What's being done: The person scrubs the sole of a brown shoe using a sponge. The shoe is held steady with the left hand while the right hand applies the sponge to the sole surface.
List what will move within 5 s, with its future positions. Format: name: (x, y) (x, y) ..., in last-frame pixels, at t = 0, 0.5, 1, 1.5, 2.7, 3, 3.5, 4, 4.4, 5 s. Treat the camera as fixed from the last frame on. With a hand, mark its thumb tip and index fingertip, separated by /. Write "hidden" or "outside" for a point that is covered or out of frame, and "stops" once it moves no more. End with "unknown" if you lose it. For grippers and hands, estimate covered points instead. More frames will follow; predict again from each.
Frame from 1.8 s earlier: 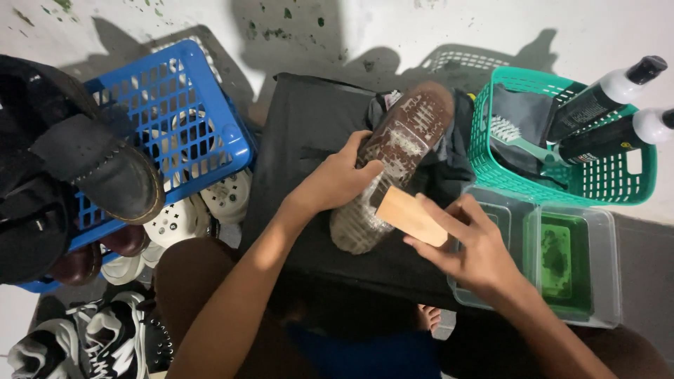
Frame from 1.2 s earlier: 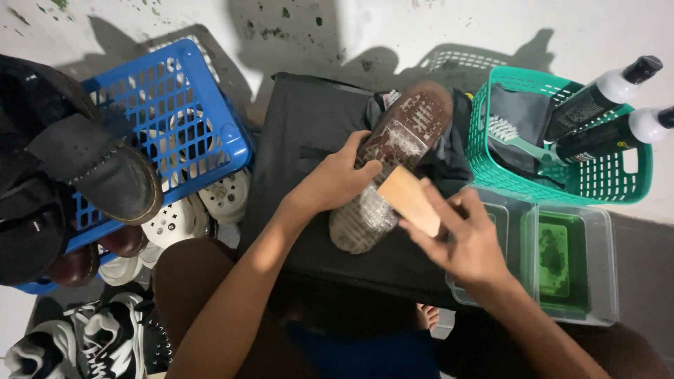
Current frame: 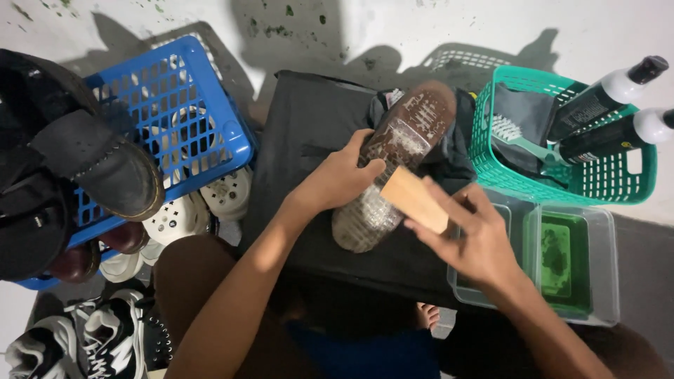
wooden scrub brush: (415, 200) (419, 200) (423, 201) (427, 199) (428, 207) (429, 202) (431, 190) (425, 202) (431, 192) (423, 206)
right hand: (416, 225)/(428, 183) (422, 223)/(430, 180) (424, 227)/(431, 184) (430, 221)/(438, 181) (431, 232)/(433, 192) (432, 226)/(436, 184) (434, 218)/(444, 174) (426, 225)/(433, 182) (433, 213)/(444, 174) (427, 231)/(429, 191)

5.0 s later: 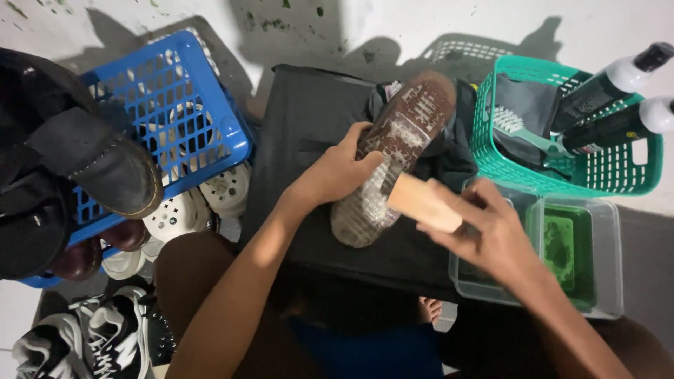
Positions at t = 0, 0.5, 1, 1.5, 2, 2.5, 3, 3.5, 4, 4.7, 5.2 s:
brown-soled shoe: (392, 158) (392, 160) (393, 160) (394, 161) (402, 163) (399, 162) (393, 176) (385, 179) (377, 186) stops
wooden scrub brush: (425, 203) (414, 224) (429, 204) (497, 206) (610, 247) (586, 243) (553, 222) (480, 148) (460, 167) (437, 173) (453, 158)
left hand: (385, 157)/(371, 131) (385, 156)/(371, 131) (385, 156)/(371, 132) (363, 161)/(369, 160) (381, 142)/(382, 131) (378, 138)/(381, 131) (382, 149)/(390, 143) (377, 155)/(389, 145) (371, 151)/(387, 158) stops
right hand: (430, 229)/(431, 188) (418, 246)/(415, 208) (430, 228)/(436, 186) (489, 237)/(516, 190) (587, 246)/(626, 252) (571, 250)/(609, 241) (544, 244)/(568, 210) (465, 165)/(501, 135) (446, 193)/(486, 150) (424, 201)/(455, 155) (439, 184)/(479, 137)

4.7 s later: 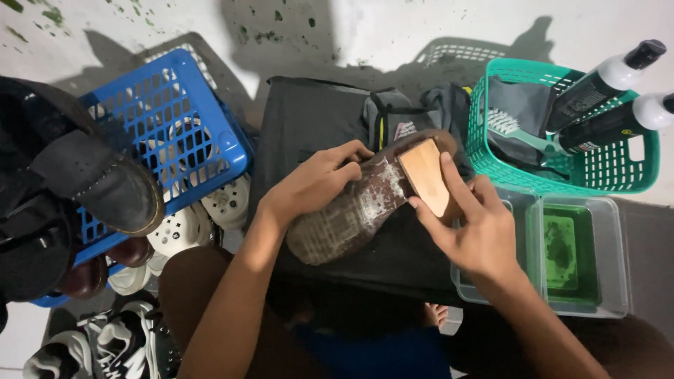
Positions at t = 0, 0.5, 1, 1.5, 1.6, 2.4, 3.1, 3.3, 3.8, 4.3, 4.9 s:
wooden scrub brush: (428, 177) (443, 161) (435, 158) (415, 170) (438, 157) (423, 171) (445, 154) (419, 166) (420, 170) (448, 159) (432, 168)
right hand: (417, 205)/(444, 158) (431, 188)/(468, 139) (425, 185)/(456, 136) (409, 200)/(432, 149) (424, 186)/(453, 138) (419, 201)/(441, 149) (432, 177)/(463, 131) (417, 195)/(437, 143) (417, 201)/(434, 149) (436, 186)/(467, 135) (426, 201)/(446, 146)

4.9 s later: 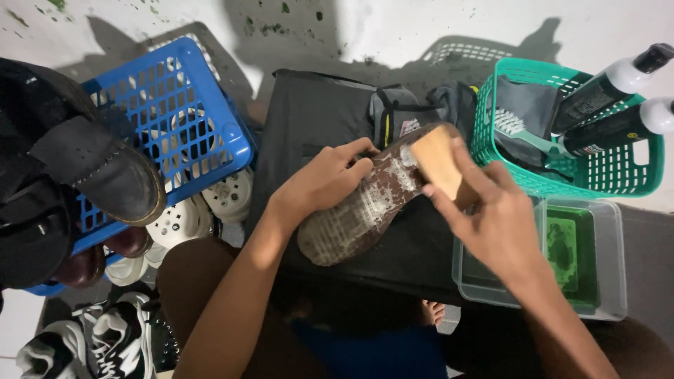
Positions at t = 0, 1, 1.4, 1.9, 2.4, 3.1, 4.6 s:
wooden scrub brush: (440, 164) (431, 156) (441, 161) (456, 156) (462, 153) (439, 156) (454, 153)
right hand: (433, 197)/(456, 142) (428, 185)/(451, 135) (433, 193)/(460, 140) (441, 183)/(479, 133) (449, 178)/(482, 129) (430, 183)/(458, 130) (447, 182)/(473, 133)

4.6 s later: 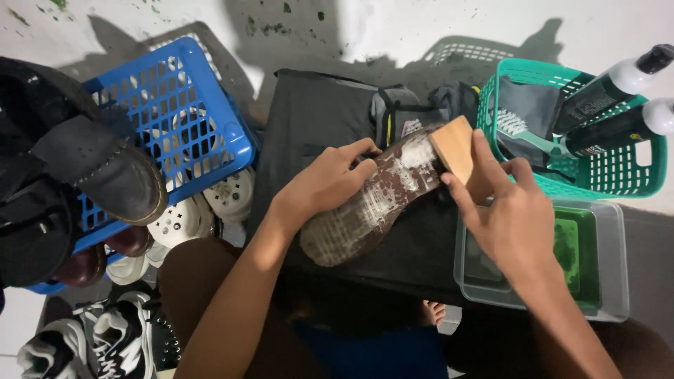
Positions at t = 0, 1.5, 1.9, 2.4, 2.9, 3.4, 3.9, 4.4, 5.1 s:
wooden scrub brush: (458, 155) (441, 182) (469, 164) (454, 171) (447, 182) (449, 187) (461, 178) (468, 174) (447, 192)
right hand: (450, 184)/(477, 134) (438, 215)/(452, 158) (460, 193)/(486, 143) (451, 203)/(469, 149) (445, 216)/(461, 159) (444, 220)/(465, 164) (457, 211)/(479, 158) (464, 209)/(487, 156) (446, 228)/(461, 172)

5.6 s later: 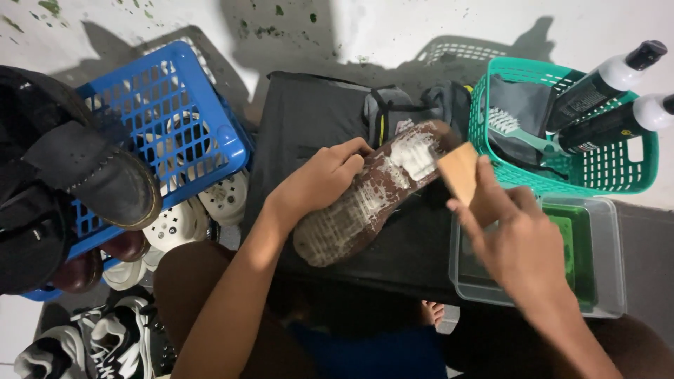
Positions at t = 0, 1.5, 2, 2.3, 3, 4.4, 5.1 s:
wooden scrub brush: (465, 180) (462, 180) (443, 190) (444, 185) (459, 179) (458, 178) (436, 193)
left hand: (364, 157)/(378, 161) (360, 154)/(374, 155) (360, 153)/(374, 165) (363, 155)/(375, 161) (362, 157)/(372, 146) (356, 151)/(363, 140) (358, 153)/(372, 156)
right hand: (457, 210)/(485, 157) (449, 213)/(479, 160) (437, 222)/(459, 169) (439, 214)/(460, 162) (452, 210)/(481, 158) (450, 213)/(477, 155) (431, 228)/(451, 171)

